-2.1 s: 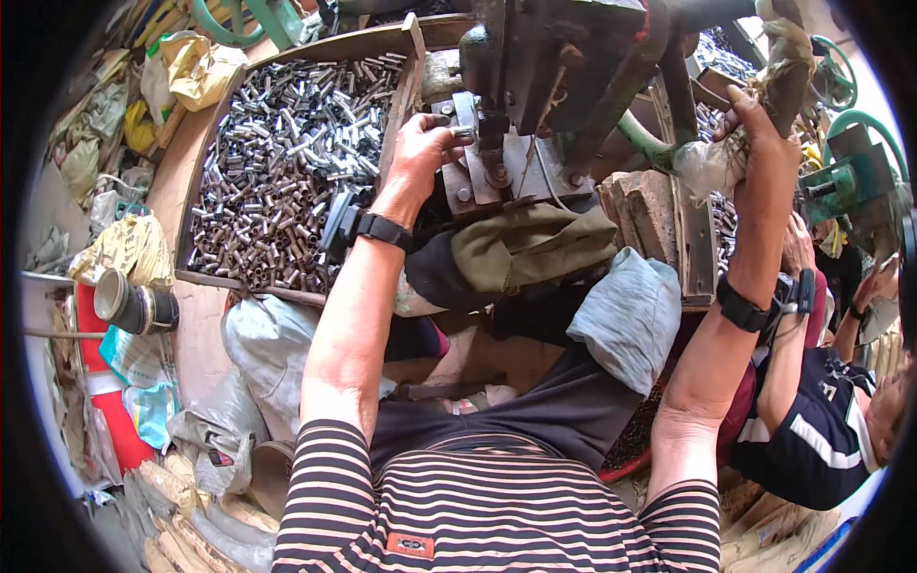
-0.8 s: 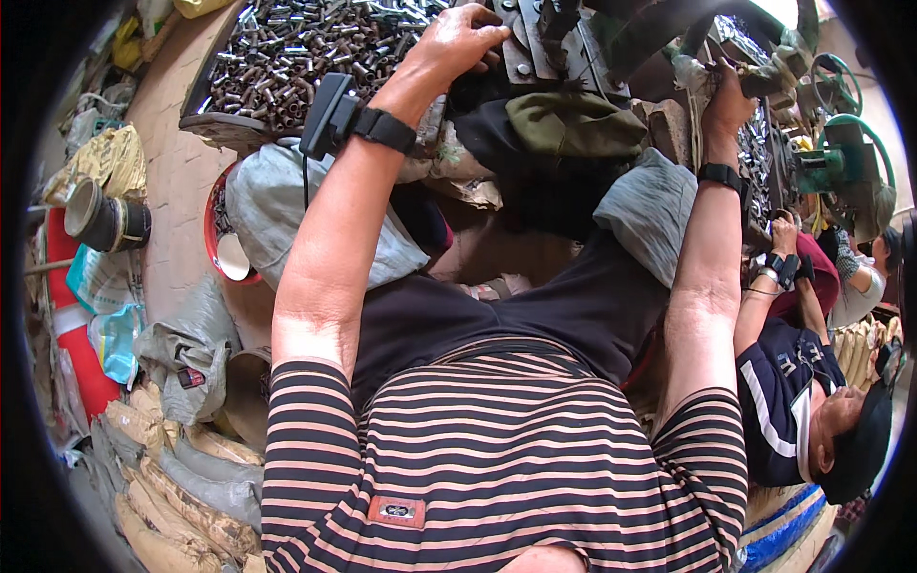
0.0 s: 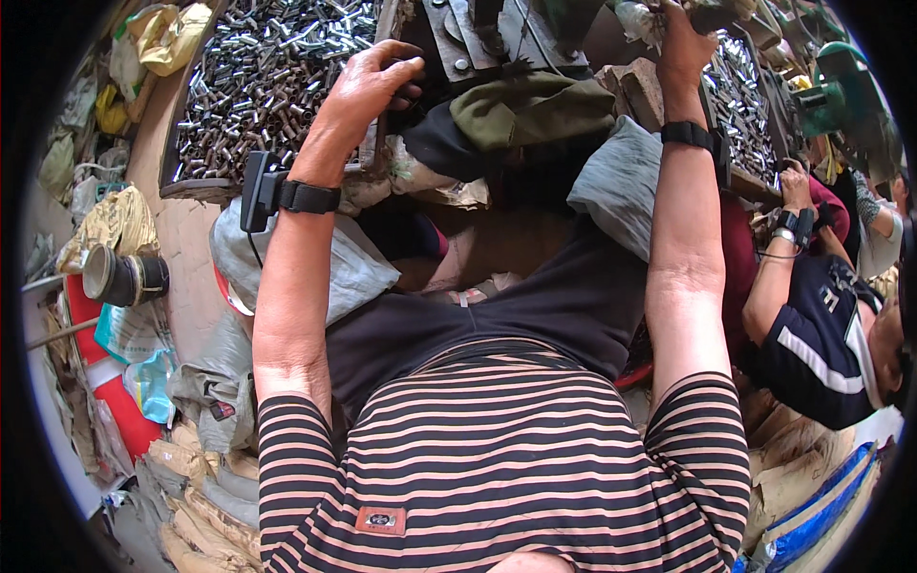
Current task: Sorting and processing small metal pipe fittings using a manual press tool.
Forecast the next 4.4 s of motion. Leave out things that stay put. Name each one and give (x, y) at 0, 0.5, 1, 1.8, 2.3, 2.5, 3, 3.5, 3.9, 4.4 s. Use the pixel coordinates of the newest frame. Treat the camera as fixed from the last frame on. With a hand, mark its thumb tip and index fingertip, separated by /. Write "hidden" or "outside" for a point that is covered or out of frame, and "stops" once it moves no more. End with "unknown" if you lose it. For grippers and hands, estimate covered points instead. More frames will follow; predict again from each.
short metal sleeve: hidden hidden hidden (334, 97) (324, 102) (321, 105) (359, 119) (355, 115) (359, 109) (324, 111)
shiny metal insert: hidden hidden hidden hidden (352, 64) (357, 77) (378, 115) (375, 104) (377, 104) (342, 117)
left hand: (421, 59)/(422, 54) (386, 86)/(393, 79) (306, 112)/(311, 114) (339, 105)/(330, 96) (320, 109)/(319, 109) (314, 109)/(315, 105) (348, 119)/(356, 114) (341, 117)/(346, 109) (349, 113)/(352, 109) (305, 106)/(328, 107)
right hand: outside/(670, 2) (666, 0)/(662, 5) (495, 56)/(489, 62) (369, 71)/(377, 62) (355, 73)/(367, 61) (369, 79)/(377, 71) (383, 118)/(380, 110) (384, 86)/(391, 99) (390, 86)/(391, 102) (363, 94)/(368, 107)

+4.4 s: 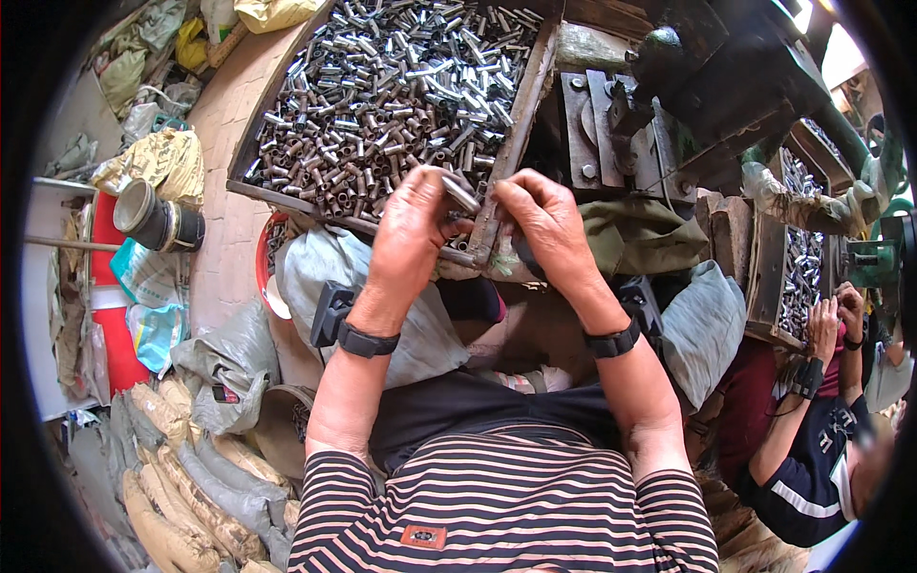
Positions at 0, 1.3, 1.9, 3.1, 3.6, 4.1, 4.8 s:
short metal sleeve: hidden hidden (418, 172) (433, 189) (430, 191) (467, 200) (483, 206)
shiny metal insert: hidden hidden hidden (483, 164) (480, 153) (487, 196) (507, 205)
left hand: (432, 174)/(455, 182) (412, 170)/(412, 153) (412, 179)/(421, 160) (416, 183)/(425, 179) (415, 183)/(424, 180) (448, 201)/(452, 193) (471, 211)/(472, 199)
right hand: (499, 186)/(496, 197) (471, 172)/(473, 161) (499, 176)/(493, 168) (491, 157)/(495, 146) (481, 156)/(482, 141) (504, 186)/(505, 193) (529, 195)/(526, 209)

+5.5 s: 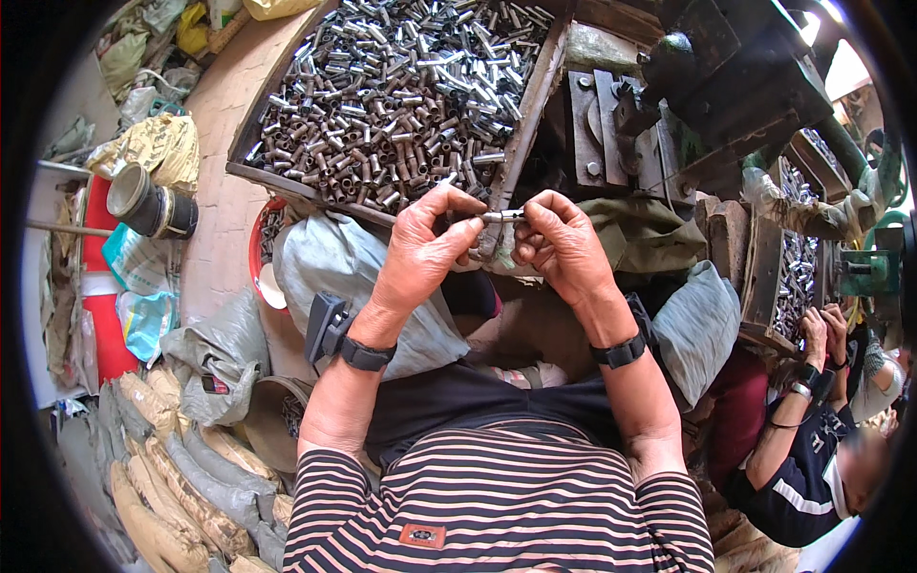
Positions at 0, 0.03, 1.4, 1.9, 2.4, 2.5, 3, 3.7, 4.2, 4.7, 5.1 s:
short metal sleeve: (490, 216) (488, 216) (488, 246) (479, 255) (476, 255) (480, 256) (490, 245) (499, 255) (490, 246) (451, 254) hidden
shiny metal insert: (513, 213) (512, 214) (508, 243) (499, 252) (492, 253) (495, 254) (507, 243) (510, 255) (499, 247) hidden hidden
left hand: (477, 223)/(481, 211) (477, 222)/(480, 210) (470, 260)/(477, 245) (463, 265)/(470, 250) (462, 262)/(464, 248) (467, 264)/(471, 253) (477, 242)/(481, 263) (493, 253)/(483, 260) (483, 238)/(490, 240) (444, 218)/(465, 219) (396, 151)/(398, 149)
right hand: (537, 204)/(530, 212) (536, 203)/(529, 213) (526, 230)/(524, 240) (516, 235)/(515, 248) (510, 237)/(507, 250) (512, 236)/(509, 249) (524, 230)/(521, 241) (521, 245)/(519, 273) (515, 234)/(500, 272) (512, 168)/(514, 151) (502, 165)/(514, 159)

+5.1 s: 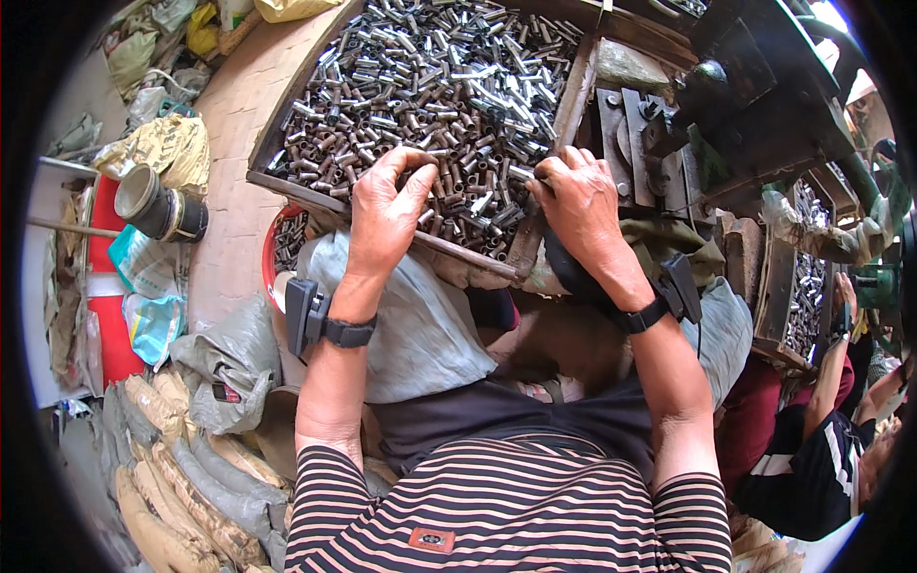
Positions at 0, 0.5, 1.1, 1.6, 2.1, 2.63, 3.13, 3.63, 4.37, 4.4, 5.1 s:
short metal sleeve: hidden hidden (443, 168) (508, 216) (538, 224) (541, 226) (547, 243) (483, 208) hidden hidden hidden
shiny metal insert: (523, 173) (524, 176) (531, 188) (530, 219) (562, 227) (560, 227) (556, 243) (501, 221) hidden hidden hidden
shiny metal insert: hidden hidden hidden hidden hidden hidden hidden hidden (534, 184) (535, 185) (550, 209)
left hand: (431, 168)/(431, 165) (448, 160)/(437, 141) (428, 165)/(441, 158) (489, 204)/(500, 197) (518, 220)/(522, 211) (524, 221)/(526, 215) (536, 240)/(537, 232) (466, 197)/(482, 197) (460, 133)/(456, 119) (461, 134)/(457, 119) (464, 153)/(471, 155)
right hand: (534, 184)/(546, 179) (539, 173)/(547, 171) (553, 191)/(550, 188) (549, 219)/(544, 210) (582, 218)/(579, 221) (585, 222)/(580, 225) (573, 237)/(569, 241) (541, 214)/(553, 206) (542, 196)/(553, 182) (543, 197)/(555, 184) (559, 218)/(557, 216)

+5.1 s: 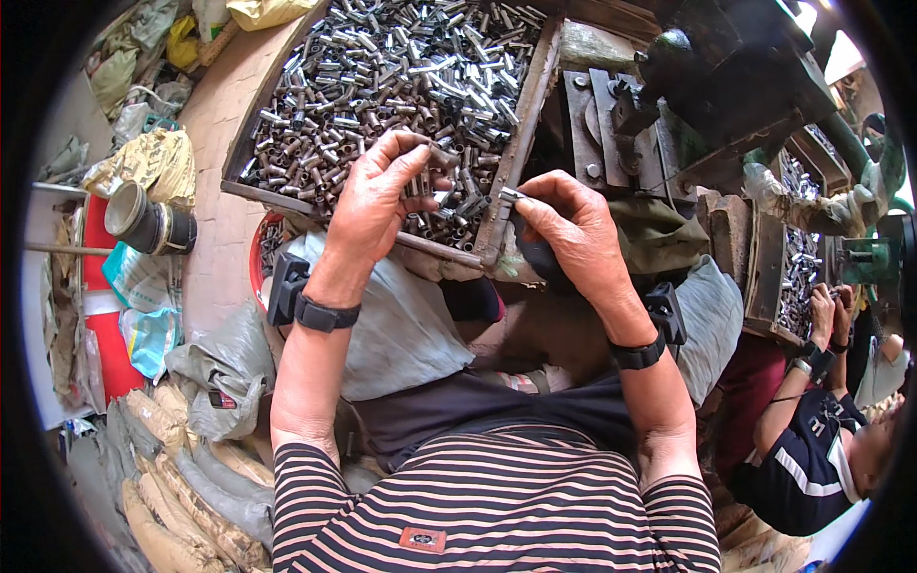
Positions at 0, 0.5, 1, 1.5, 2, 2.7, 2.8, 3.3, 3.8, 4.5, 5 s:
green press handwheel with cloth-wrapped handle: (812, 213) (812, 213) (812, 213) (812, 213) (812, 213) (812, 213) (815, 209) (848, 209) (823, 210) (839, 216) (837, 220)
rusty metal sleeve: (441, 155) (551, 203) (620, 231) (626, 227) (630, 230) (593, 147) (591, 132) (596, 107) hidden hidden hidden
shiny metal insert: (512, 195) (586, 213) (635, 229) (645, 237) (644, 239) (605, 149) (602, 133) (607, 109) hidden hidden hidden
left hand: (420, 145)/(428, 147) (535, 206)/(537, 197) (623, 245)/(629, 223) (617, 216)/(620, 211) (623, 217)/(618, 219) (586, 142)/(582, 144) (585, 127)/(581, 130) (594, 99)/(589, 106) (612, 105)/(597, 105) (608, 102)/(603, 111) (599, 92)/(587, 98)
right hand: (521, 203)/(520, 201) (606, 213)/(599, 211) (655, 236)/(647, 231) (662, 241)/(654, 241) (655, 244)/(650, 243) (830, 232)/(833, 221) (813, 211)/(822, 203) (848, 169)/(845, 172) (816, 187)/(817, 188) (839, 174)/(835, 177) (831, 178)/(831, 180)

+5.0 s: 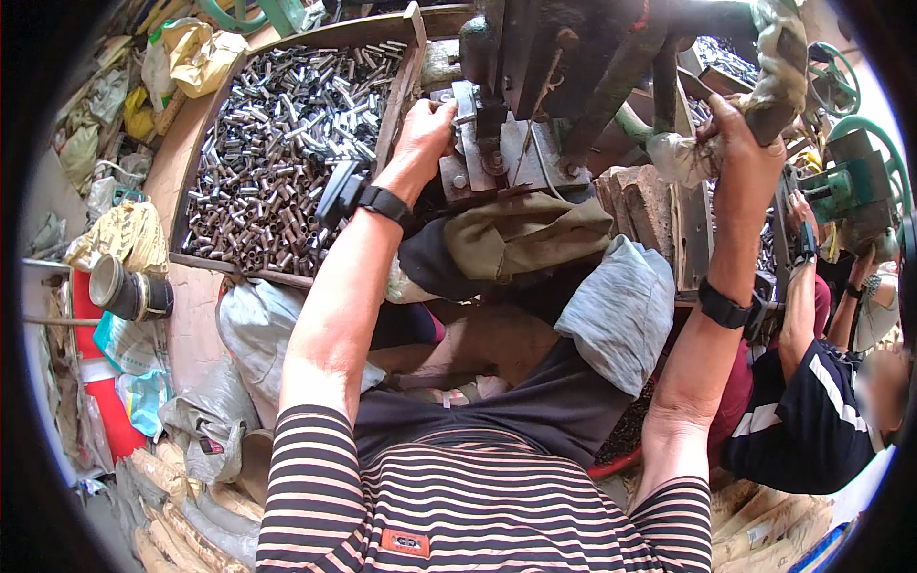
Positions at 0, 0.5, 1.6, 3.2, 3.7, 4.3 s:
left hand: (456, 102)/(452, 111) (437, 101)/(434, 112) (462, 100)/(457, 114) (444, 110)/(445, 113) (465, 105)/(462, 114) (355, 149)/(350, 146)
right hand: (719, 98)/(721, 101) (726, 87)/(721, 93) (735, 76)/(736, 81) (726, 77)/(723, 84) (719, 92)/(723, 101) (796, 177)/(802, 167)

